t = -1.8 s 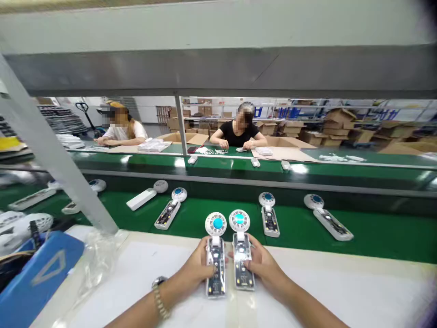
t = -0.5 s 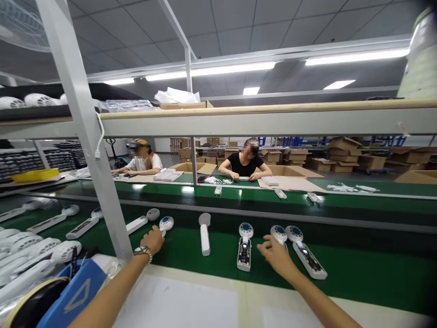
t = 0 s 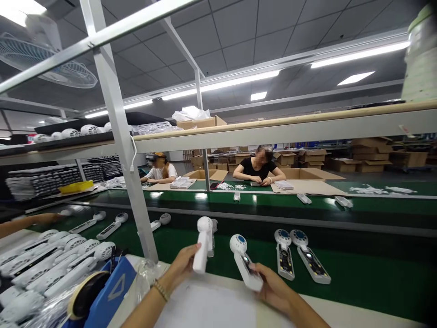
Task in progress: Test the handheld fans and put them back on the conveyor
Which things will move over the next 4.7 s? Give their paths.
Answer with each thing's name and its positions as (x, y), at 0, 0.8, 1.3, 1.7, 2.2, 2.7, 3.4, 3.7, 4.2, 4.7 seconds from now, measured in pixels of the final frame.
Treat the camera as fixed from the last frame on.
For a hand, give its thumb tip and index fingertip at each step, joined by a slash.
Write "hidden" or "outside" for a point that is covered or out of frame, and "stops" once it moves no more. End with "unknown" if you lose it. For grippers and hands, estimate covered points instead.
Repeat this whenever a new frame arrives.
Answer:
white handheld fan with blue hub: (203, 244) (237, 292) (236, 293) (241, 304) (242, 307) (245, 310) (247, 316) stops
white handheld fan with blue hub: (245, 262) (275, 290) (277, 291) (276, 297) (278, 299) (280, 296) (280, 300) (281, 301) stops
left hand: (202, 243)/(203, 248) (243, 291)/(244, 292) (242, 292)/(240, 285) (247, 306)/(241, 283) (248, 316)/(245, 288) (252, 312)/(249, 290) (254, 312)/(251, 291) (256, 315)/(252, 291) (256, 314)/(251, 292) (254, 319)/(249, 288)
right hand: (248, 265)/(250, 269) (277, 302)/(276, 282) (281, 303)/(276, 279) (279, 303)/(276, 280) (281, 303)/(279, 281) (284, 305)/(282, 282) (283, 306)/(279, 282) (283, 305)/(279, 281) (281, 305)/(280, 283) (283, 308)/(279, 281)

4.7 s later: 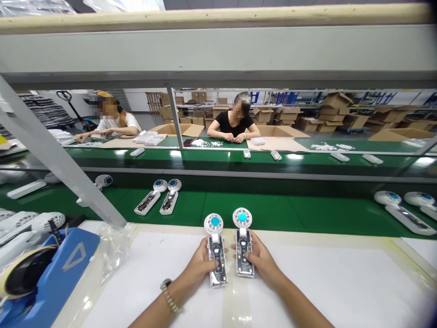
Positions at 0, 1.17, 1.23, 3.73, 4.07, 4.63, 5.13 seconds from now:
white handheld fan with blue hub: (216, 251) (216, 252) (216, 252) (99, 185) stops
white handheld fan with blue hub: (244, 243) (243, 244) (244, 244) (186, 196) stops
white handheld fan with blue hub: (171, 197) (171, 197) (171, 197) hidden hidden hidden (222, 238)
white handheld fan with blue hub: (403, 212) (403, 212) (403, 212) hidden (286, 209) (240, 233) (247, 241)

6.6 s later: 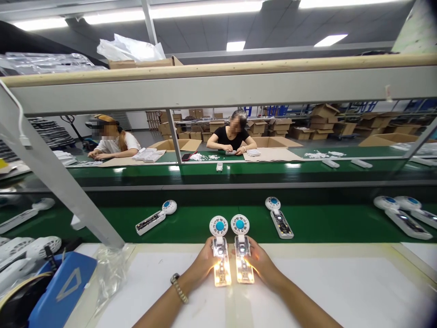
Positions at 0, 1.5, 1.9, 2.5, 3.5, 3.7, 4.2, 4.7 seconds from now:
white handheld fan with blue hub: (221, 251) (222, 253) (223, 254) (214, 268) (76, 228) stops
white handheld fan with blue hub: (242, 250) (243, 251) (244, 251) (261, 275) (150, 220) stops
white handheld fan with blue hub: (279, 218) (279, 218) (279, 218) (279, 218) (202, 219) (202, 221) (212, 250) (213, 251)
white handheld fan with blue hub: (398, 217) (398, 217) (398, 217) (398, 217) (318, 220) (300, 237) (254, 256) (247, 254)
left hand: (225, 259)/(223, 240) (225, 264)/(223, 240) (225, 264)/(223, 241) (213, 236)/(224, 251) (208, 217)/(201, 218) (212, 219)/(205, 222) (215, 251)/(213, 241) (216, 259)/(216, 242)
right hand: (244, 254)/(241, 237) (244, 259)/(241, 236) (244, 259)/(241, 236) (260, 236)/(247, 257) (304, 212)/(302, 213) (279, 228)/(277, 230) (244, 252)/(241, 237) (244, 255)/(241, 236)

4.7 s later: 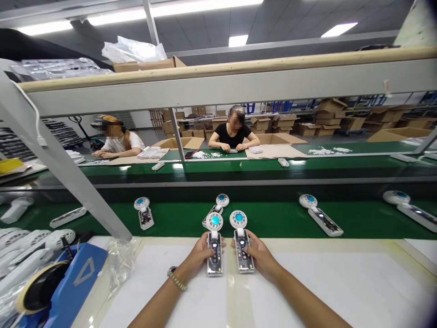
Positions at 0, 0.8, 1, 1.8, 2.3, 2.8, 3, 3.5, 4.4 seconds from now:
white handheld fan with blue hub: (214, 244) (215, 244) (215, 244) (216, 243) (216, 244) (216, 245) (217, 245) (216, 245) (204, 262)
white handheld fan with blue hub: (242, 242) (240, 242) (241, 241) (242, 242) (241, 242) (240, 243) (241, 243) (240, 242) (257, 255)
left hand: (218, 251)/(217, 236) (218, 251)/(218, 236) (217, 251)/(218, 235) (219, 252)/(218, 235) (219, 254)/(218, 235) (219, 256)/(218, 236) (219, 256)/(219, 237) (219, 256)/(218, 236) (207, 229)/(217, 254)
right hand: (244, 248)/(242, 231) (242, 247)/(239, 231) (243, 247)/(239, 230) (242, 248)/(242, 231) (243, 250)/(242, 231) (242, 254)/(241, 231) (242, 254)/(241, 231) (242, 253)/(241, 230) (261, 226)/(249, 242)

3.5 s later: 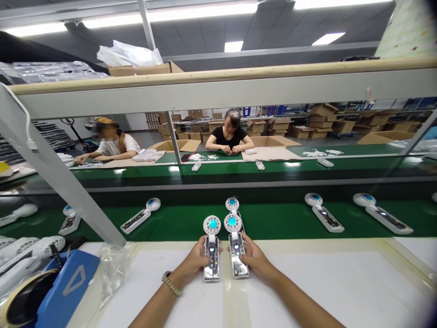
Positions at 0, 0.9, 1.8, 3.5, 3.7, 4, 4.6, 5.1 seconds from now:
white handheld fan with blue hub: (212, 249) (200, 267) (168, 220) (115, 214) stops
white handheld fan with blue hub: (236, 245) (253, 258) (170, 202) stops
white handheld fan with blue hub: (233, 210) (233, 210) (233, 210) (209, 239) (208, 242) stops
white handheld fan with blue hub: (323, 212) (323, 212) (289, 214) hidden (232, 236) (253, 223) (258, 217) (248, 222)
left hand: (216, 260)/(215, 239) (203, 233)/(213, 258) (175, 212)/(170, 209) (216, 251)/(213, 237) (214, 245)/(211, 237) stops
right hand: (238, 256)/(237, 233) (257, 228)/(245, 245) (288, 211)/(293, 208) unknown

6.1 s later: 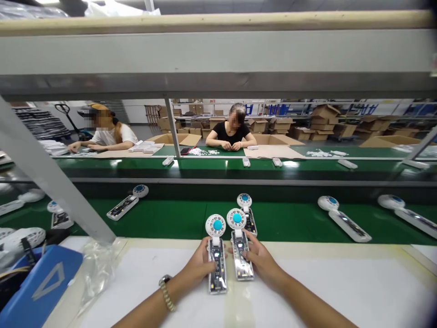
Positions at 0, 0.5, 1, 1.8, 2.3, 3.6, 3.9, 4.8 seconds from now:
white handheld fan with blue hub: (216, 254) (216, 254) (216, 253) (216, 253) (216, 254) (216, 254) (216, 254) (189, 206)
white handheld fan with blue hub: (240, 245) (240, 246) (241, 244) (240, 245) (241, 245) (240, 245) (241, 246) (259, 209)
white handheld fan with blue hub: (247, 211) (247, 211) (247, 211) (247, 211) (247, 211) (247, 211) (247, 211) (133, 214)
left hand: (220, 264)/(219, 242) (221, 262)/(221, 242) (223, 260)/(220, 241) (223, 262)/(221, 241) (222, 263)/(221, 242) (221, 267)/(221, 241) (222, 267)/(221, 241) (145, 205)/(143, 205)
right hand: (242, 252)/(241, 230) (243, 251)/(243, 231) (244, 250)/(241, 231) (244, 252)/(241, 231) (243, 251)/(242, 231) (244, 257)/(241, 230) (244, 258)/(242, 231) (250, 206)/(252, 201)

